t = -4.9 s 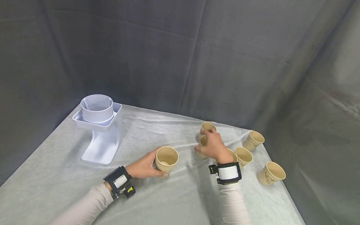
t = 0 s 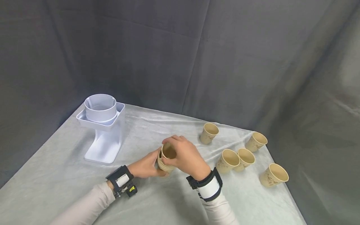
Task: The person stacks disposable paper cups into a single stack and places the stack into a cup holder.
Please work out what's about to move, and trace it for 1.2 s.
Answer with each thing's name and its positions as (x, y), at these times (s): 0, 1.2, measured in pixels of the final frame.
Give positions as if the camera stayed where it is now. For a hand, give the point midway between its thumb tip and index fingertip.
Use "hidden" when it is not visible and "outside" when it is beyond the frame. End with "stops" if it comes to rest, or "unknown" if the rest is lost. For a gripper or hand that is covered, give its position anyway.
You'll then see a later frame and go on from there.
right hand: (164, 149) (168, 137)

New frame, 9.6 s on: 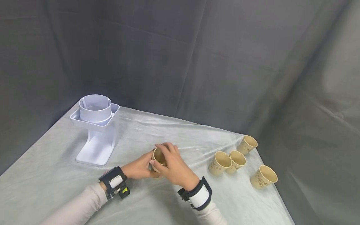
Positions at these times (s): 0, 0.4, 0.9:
stack of brown paper cups: (156, 167) (162, 163) (162, 163)
right hand: (157, 151) (178, 139) (204, 142)

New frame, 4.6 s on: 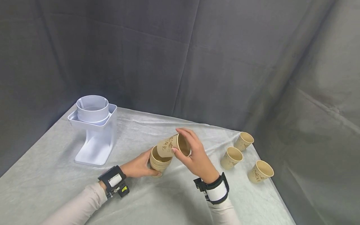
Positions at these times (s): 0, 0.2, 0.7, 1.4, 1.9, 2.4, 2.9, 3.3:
brown paper cup: (174, 146) (170, 149) (167, 151) (162, 153) (159, 155) (159, 155) (162, 153) (162, 153)
right hand: (176, 138) (170, 142) (164, 144) (159, 146) (155, 149) (156, 149) (178, 138) (201, 136)

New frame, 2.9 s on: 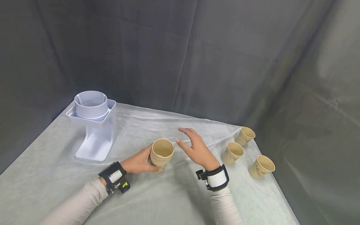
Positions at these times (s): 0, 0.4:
right hand: (179, 134) (201, 131)

